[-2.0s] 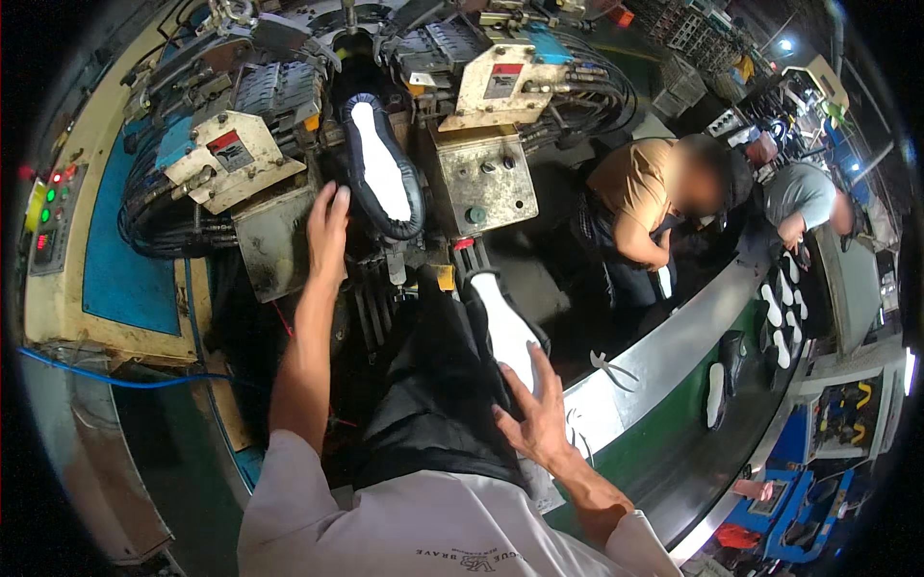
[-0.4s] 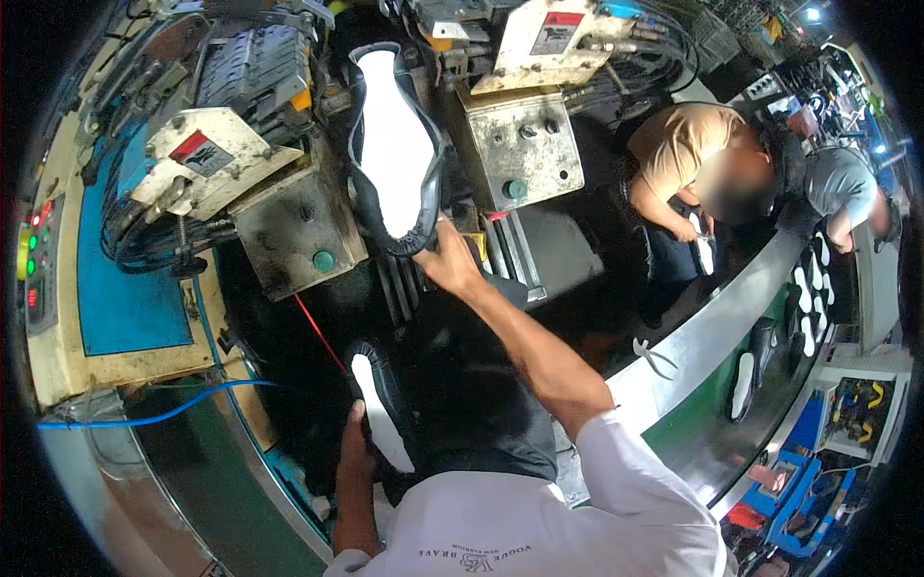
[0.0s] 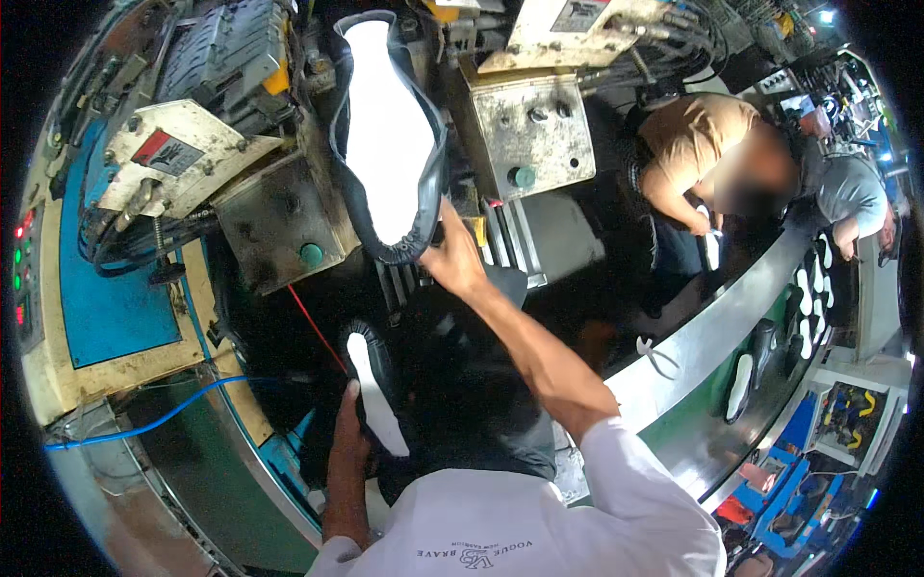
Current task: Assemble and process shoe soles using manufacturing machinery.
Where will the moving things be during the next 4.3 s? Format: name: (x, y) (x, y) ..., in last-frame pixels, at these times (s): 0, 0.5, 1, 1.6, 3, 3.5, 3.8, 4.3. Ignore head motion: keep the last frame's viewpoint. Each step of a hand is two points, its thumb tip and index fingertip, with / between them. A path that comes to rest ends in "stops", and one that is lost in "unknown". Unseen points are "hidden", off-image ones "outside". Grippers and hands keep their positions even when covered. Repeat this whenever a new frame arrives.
black shoe with white insole: (378, 392) (393, 381) (387, 410) (390, 371) (454, 395) (317, 419) (199, 389) hidden
black shoe with white insole: (385, 137) (388, 133) (392, 113) (363, 10) hidden (348, 33) stops
left hand: (354, 383)/(375, 379) (368, 368)/(403, 365) (358, 405)/(392, 389) (359, 356)/(384, 354) (443, 411)/(438, 359) (306, 433)/(316, 416) (216, 402)/(195, 392) (504, 369)/(514, 355)
right hand: (417, 242)/(436, 192) (433, 241)/(463, 168) (379, 232)/(373, 154) (336, 100)/(340, 34) (477, 321)/(458, 293) (479, 339)/(471, 326) (495, 353)/(489, 341) (608, 431)/(607, 429)

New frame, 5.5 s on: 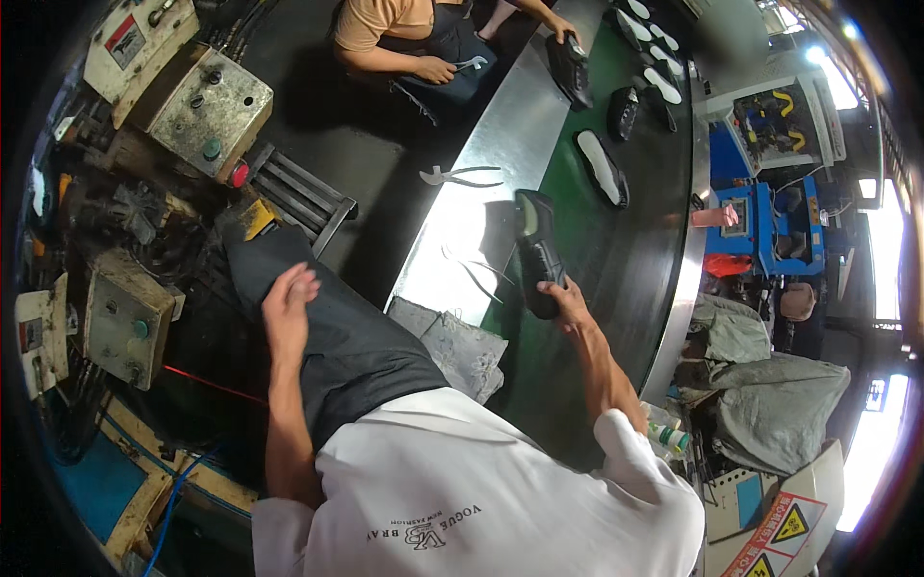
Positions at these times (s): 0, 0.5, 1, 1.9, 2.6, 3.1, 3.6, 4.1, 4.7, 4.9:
black shoe with white insole: (539, 254) (322, 292) (319, 313) (325, 325) (328, 318) (330, 320) (328, 322) (335, 325) (332, 326) (314, 308)
left hand: (301, 279)/(304, 264) (234, 257)/(250, 238) (258, 303)/(242, 275) (251, 293)/(248, 274) (246, 309)/(249, 277) (256, 299)/(248, 281) (262, 296)/(258, 269) (271, 294)/(259, 271) (277, 293)/(258, 274) (254, 284)/(249, 277)
right hand: (541, 285)/(540, 273) (315, 337)/(319, 305) (272, 294)/(274, 256) (262, 314)/(259, 267) (273, 296)/(271, 266) (271, 297)/(274, 259) (287, 258)/(277, 262) (285, 283)/(296, 268) (293, 298)/(310, 279) (331, 365)/(295, 314)

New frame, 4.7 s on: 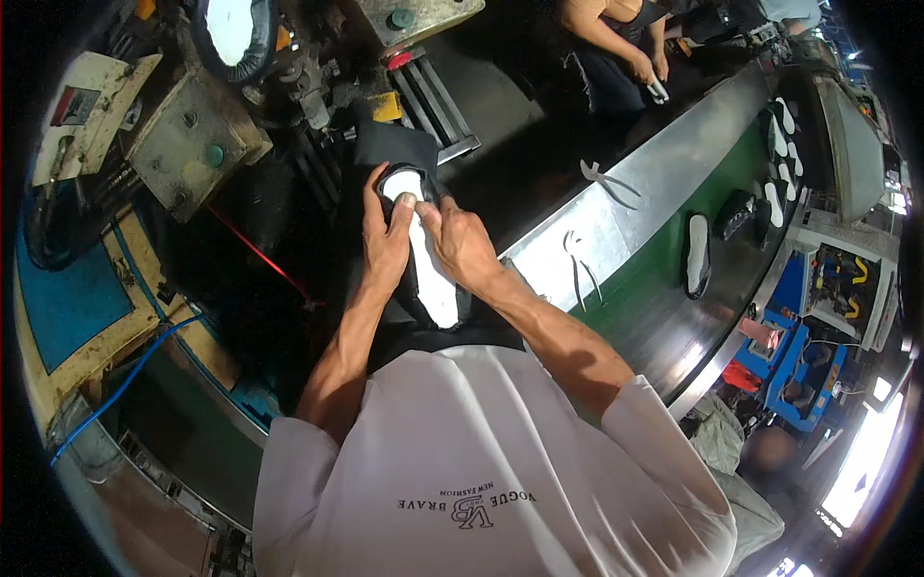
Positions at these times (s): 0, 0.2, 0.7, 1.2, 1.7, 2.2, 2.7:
black shoe with white insole: (231, 29) (231, 29) (231, 29) outside (182, 225) (270, 324) (288, 294)
black shoe with white insole: (424, 251) (414, 227) (405, 229) (386, 34) hidden outside outside
left hand: (408, 196)/(391, 165) (383, 173)/(371, 163) (367, 174)/(373, 160) outside (171, 257)/(175, 195) (277, 367)/(270, 342) (288, 335)/(273, 267)
right hand: (422, 209)/(440, 198) (425, 294)/(420, 228) (446, 293)/(415, 265) (425, 173)/(401, 109) (246, 40)/outside (233, 69)/(210, 15) (241, 74)/(213, 19)

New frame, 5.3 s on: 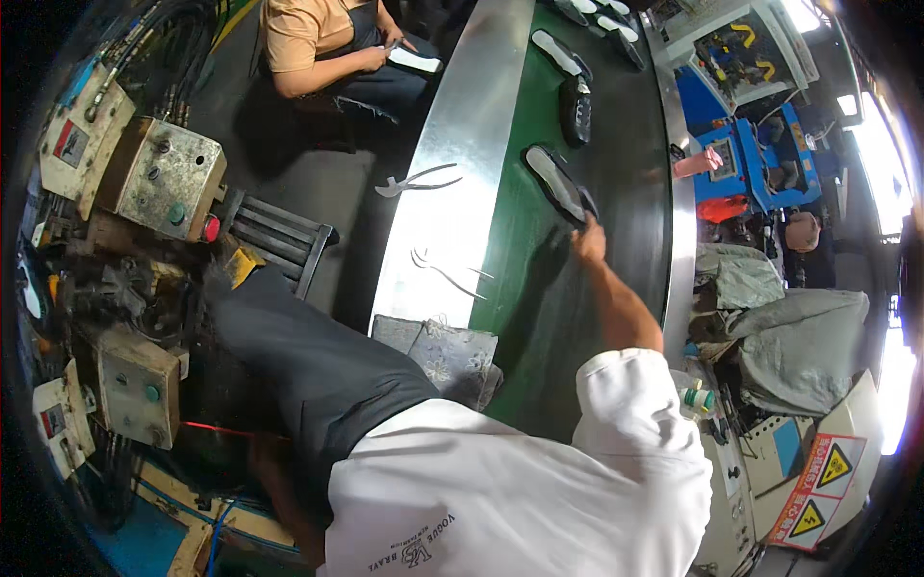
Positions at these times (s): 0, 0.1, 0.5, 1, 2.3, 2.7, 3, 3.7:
black shoe with white insole: (559, 185) (611, 212) (585, 200) (492, 233) (303, 361) (307, 353) (312, 340) (314, 331)
metal lasting pliers: (448, 273) (448, 273) (448, 273) (448, 273) (448, 273) (448, 273) (502, 277) (388, 273)
left hand: (229, 219)/(229, 217) (269, 422)/(266, 412) (243, 438)/(247, 434) (376, 297)/(373, 274) (267, 330)/(261, 306) (269, 321)/(267, 301) (282, 298)/(283, 279) (292, 281)/(292, 271)
right hand: (570, 232)/(584, 213) (626, 268)/(643, 244) (580, 238)/(607, 221) (565, 272)/(561, 269) (284, 346)/(272, 301) (318, 329)/(303, 294) (499, 301)/(517, 275) (380, 286)/(381, 293)

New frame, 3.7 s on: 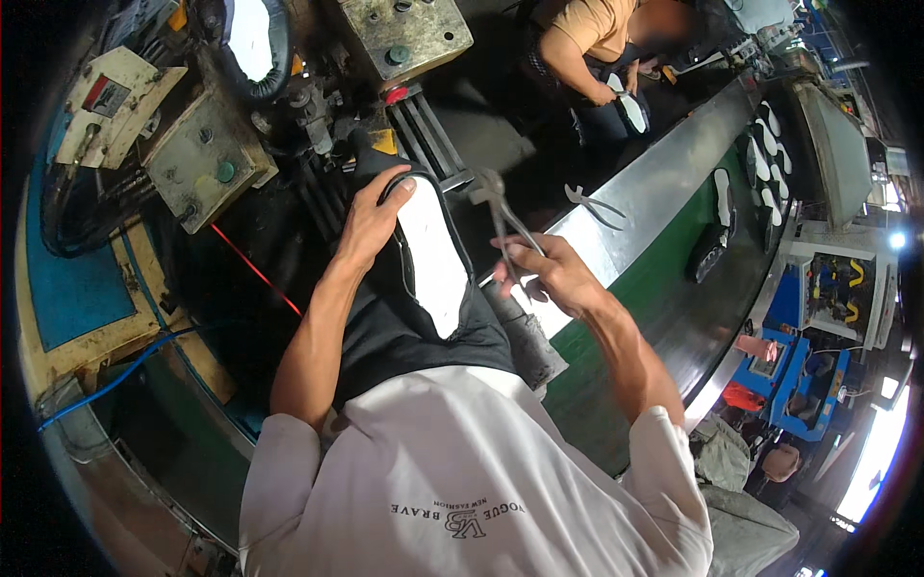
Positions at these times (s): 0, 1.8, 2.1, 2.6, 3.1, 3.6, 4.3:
black shoe with white insole: (430, 255) (421, 263) (414, 270) (422, 269) (431, 268) stops
metal lasting pliers: (507, 231) (439, 242) (547, 271) stops
left hand: (412, 184)/(409, 172) (392, 198)/(407, 179) (391, 206)/(399, 186) (400, 229)/(418, 196) (418, 210)/(428, 173) (404, 215)/(407, 191) (414, 215)/(408, 187)
right hand: (514, 246)/(500, 249) (451, 273)/(460, 274) (540, 290)/(540, 285) (450, 245)/(453, 179) (413, 228)/(429, 169) (419, 226)/(424, 178) (427, 226)/(429, 184)

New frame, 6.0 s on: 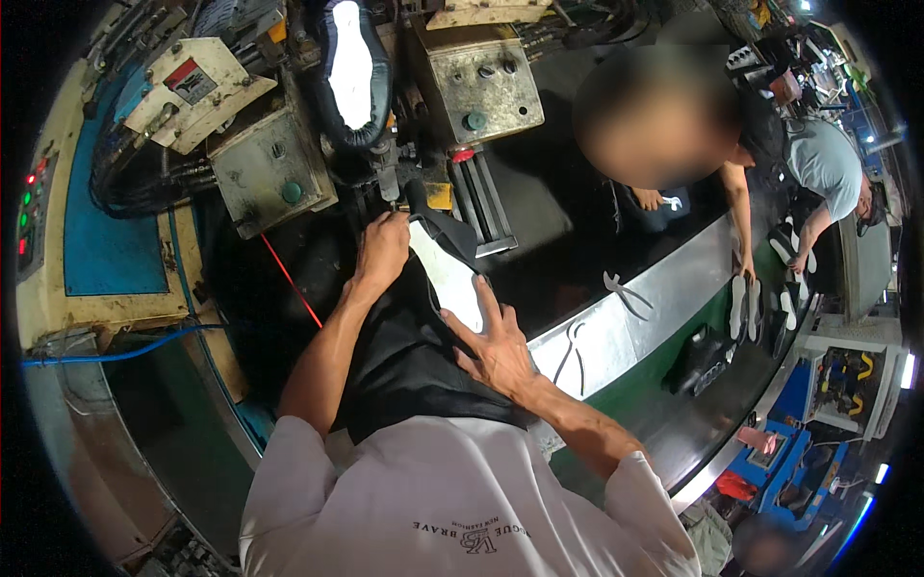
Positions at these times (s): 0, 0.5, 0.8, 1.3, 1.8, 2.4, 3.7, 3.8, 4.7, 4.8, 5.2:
black shoe with white insole: (351, 69) (351, 69) (349, 66) (271, 274) (326, 333) (345, 345) (359, 327) (357, 323) (355, 269) (352, 271) (425, 292)
black shoe with white insole: (449, 281) (469, 267) (487, 175) (367, 33) (352, 53) (367, 90) (340, 19) (338, 17) outside (317, 7) (317, 7)
left hand: (403, 223)/(404, 218) (379, 193)/(388, 194) (338, 52)/(344, 49) (238, 276)/(298, 245) (292, 331)/(340, 315) (318, 345)/(331, 330) (333, 326)/(351, 306) (336, 320)/(348, 295) (332, 279)/(352, 258) (331, 287)/(340, 249) (407, 313)/(396, 251)
right hand: (464, 353)/(446, 314) (475, 343)/(464, 302) (480, 274)/(485, 218) (354, 111)/(362, 55) (348, 138)/(337, 78) (374, 177)/(383, 152) (319, 99)/(319, 46) (317, 89)/(318, 37) (311, 46)/(316, 7) (333, 97)/(340, 51) (458, 203)/(435, 188)

